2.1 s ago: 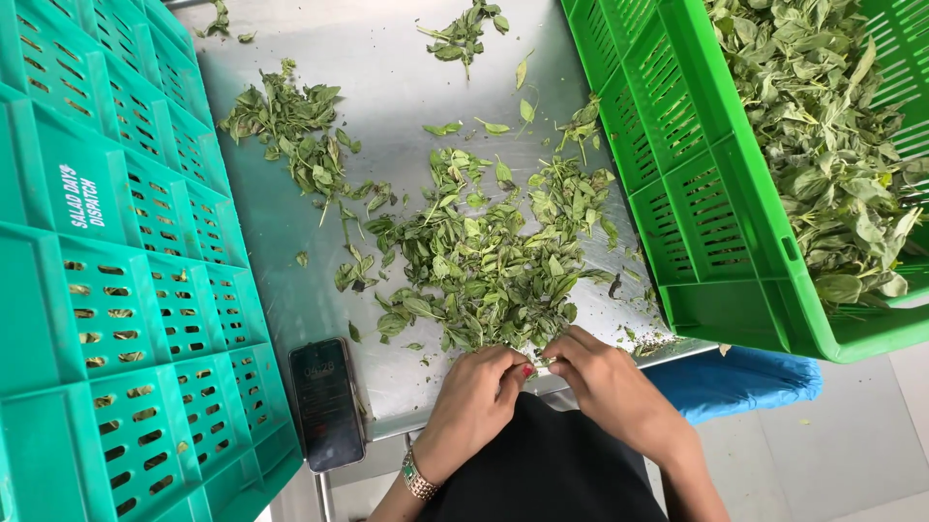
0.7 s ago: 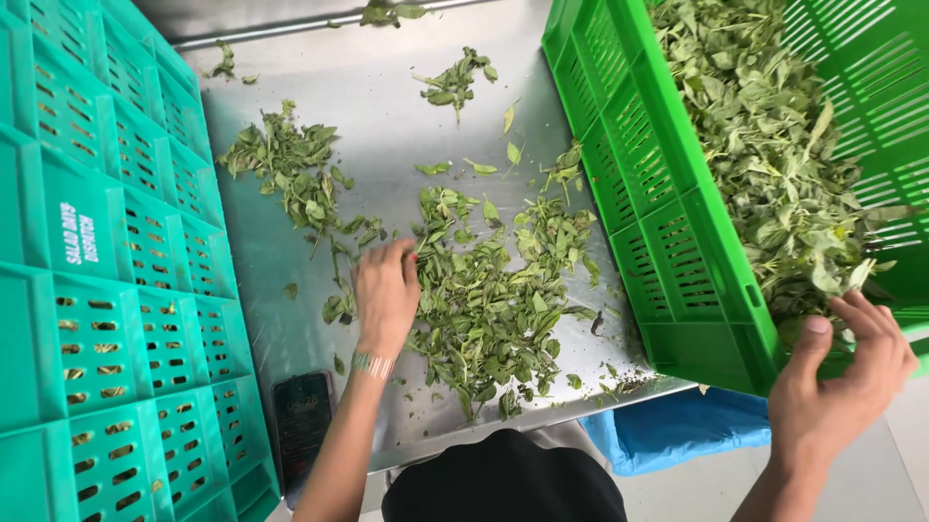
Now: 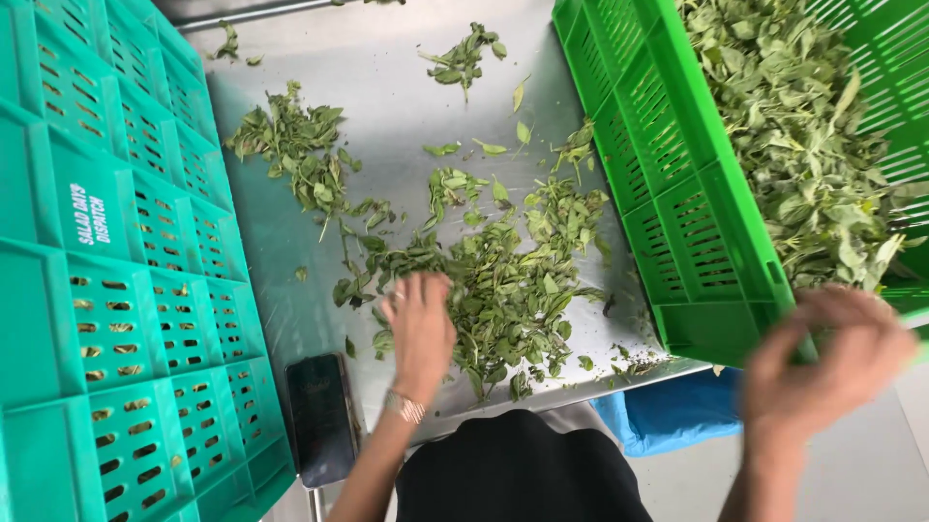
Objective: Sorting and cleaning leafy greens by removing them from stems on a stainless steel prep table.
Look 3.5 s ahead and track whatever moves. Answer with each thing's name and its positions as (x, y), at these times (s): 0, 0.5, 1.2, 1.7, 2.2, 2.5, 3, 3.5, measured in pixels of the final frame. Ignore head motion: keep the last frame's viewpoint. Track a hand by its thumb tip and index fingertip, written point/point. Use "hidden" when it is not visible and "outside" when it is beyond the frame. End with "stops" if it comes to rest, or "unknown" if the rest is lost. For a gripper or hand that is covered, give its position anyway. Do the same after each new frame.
medium heap of basil leaves: (298, 142) (298, 142) (298, 142) (298, 142) (298, 142) (298, 142) (297, 138) (401, 120)
left hand: (436, 312)/(444, 284) (493, 372)/(496, 357) (482, 359)/(487, 338) (498, 371)/(502, 352) (516, 386)/(525, 359) (485, 360)/(493, 341) (317, 177)/(287, 153) (400, 162)/(393, 129)
right hand: (796, 314)/(792, 313) (522, 374)/(517, 363) (542, 375)/(530, 364) (891, 399)/(872, 394) (531, 394)/(535, 384) (596, 422)/(601, 414) (619, 418)/(622, 394) (599, 387)/(602, 368)

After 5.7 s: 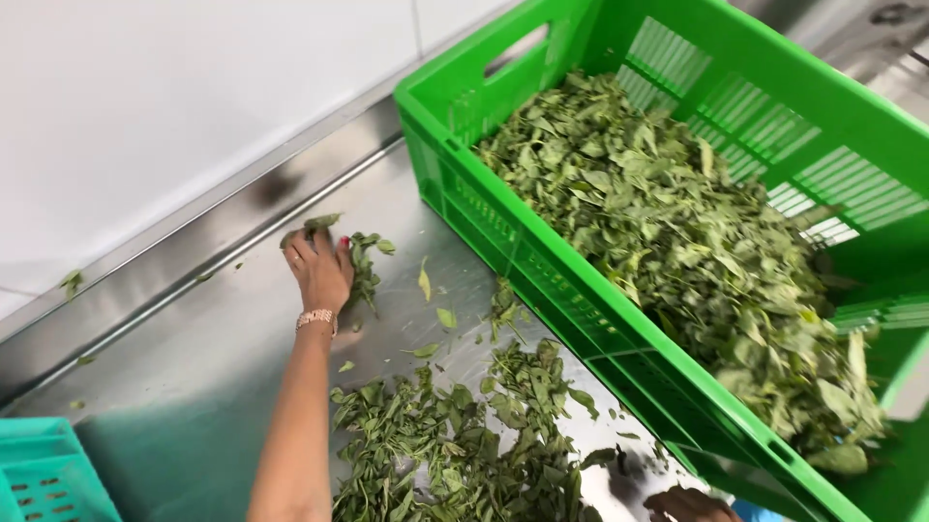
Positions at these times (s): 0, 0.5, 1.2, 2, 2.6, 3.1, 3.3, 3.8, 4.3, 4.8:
large pile of basil leaves: (457, 457) (488, 504) (488, 498) outside outside stops
left hand: (344, 246)/(321, 234) (467, 408)/(459, 378) outside outside outside outside outside outside outside outside

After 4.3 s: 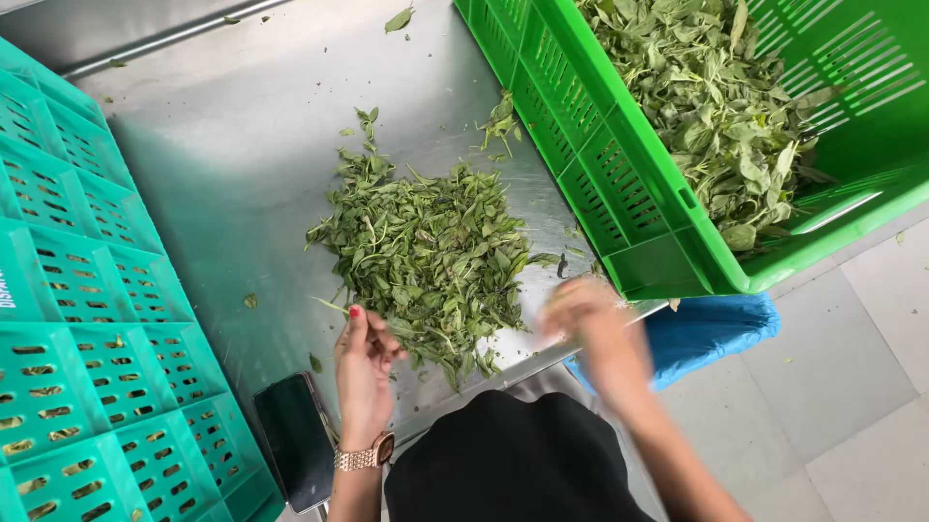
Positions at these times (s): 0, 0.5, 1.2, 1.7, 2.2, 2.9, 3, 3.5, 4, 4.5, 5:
small basil sprig: hidden hidden hidden (384, 243) (475, 322) (810, 156) (780, 139) hidden hidden hidden hidden
leafy basil sprig: hidden hidden hidden hidden hidden (334, 237) (334, 237) (373, 261) (455, 290) (453, 292) (595, 235)
left hand: (355, 312)/(382, 328) (461, 341)/(475, 356) (392, 286)/(397, 252) (407, 240)/(407, 231) (468, 323)/(459, 306) (362, 262)/(365, 245) (364, 262)/(365, 247) (358, 238)/(376, 232) (455, 296)/(472, 310) (459, 303)/(467, 291) (427, 282)/(431, 271)
right hand: (573, 315)/(557, 328) (607, 272)/(599, 265) (635, 364)/(646, 344) (562, 367)/(562, 350) (477, 338)/(479, 294) (723, 202)/(785, 170) (741, 197)/(786, 175) (740, 219)/(745, 210) (465, 287)/(455, 276) (507, 270)/(497, 280) (674, 231)/(656, 230)

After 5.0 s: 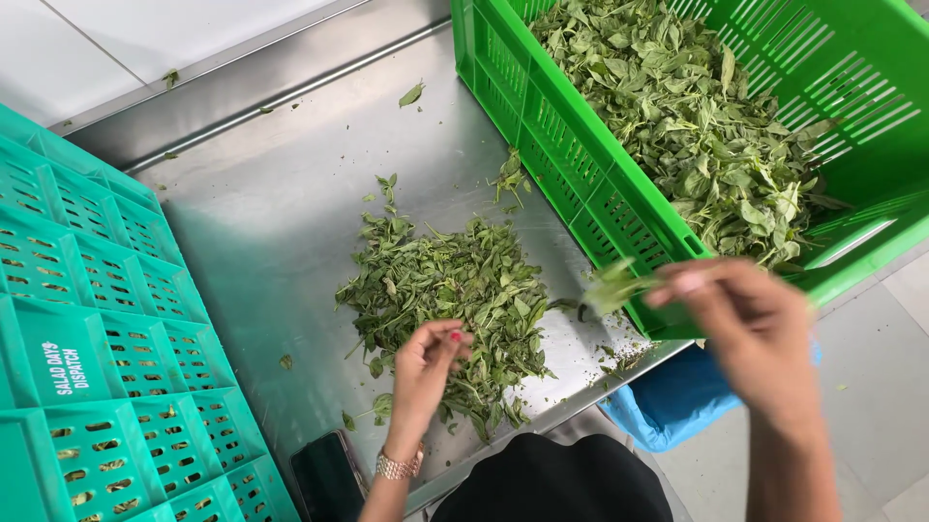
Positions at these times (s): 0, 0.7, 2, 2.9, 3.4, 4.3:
pale green basil sprigs: (509, 177) (509, 177) (490, 247) (493, 345) (516, 336) (518, 354)
left hand: (458, 335)/(461, 323) (493, 209)/(493, 188) (476, 246)/(497, 240) (452, 333)/(465, 311) (504, 375)/(496, 344) (488, 367)/(481, 358)
right hand: (690, 280)/(673, 278) (772, 217)/(792, 207) (676, 266)/(679, 258) (528, 334)/(525, 332) (546, 309)/(545, 309) (560, 317)/(542, 312)

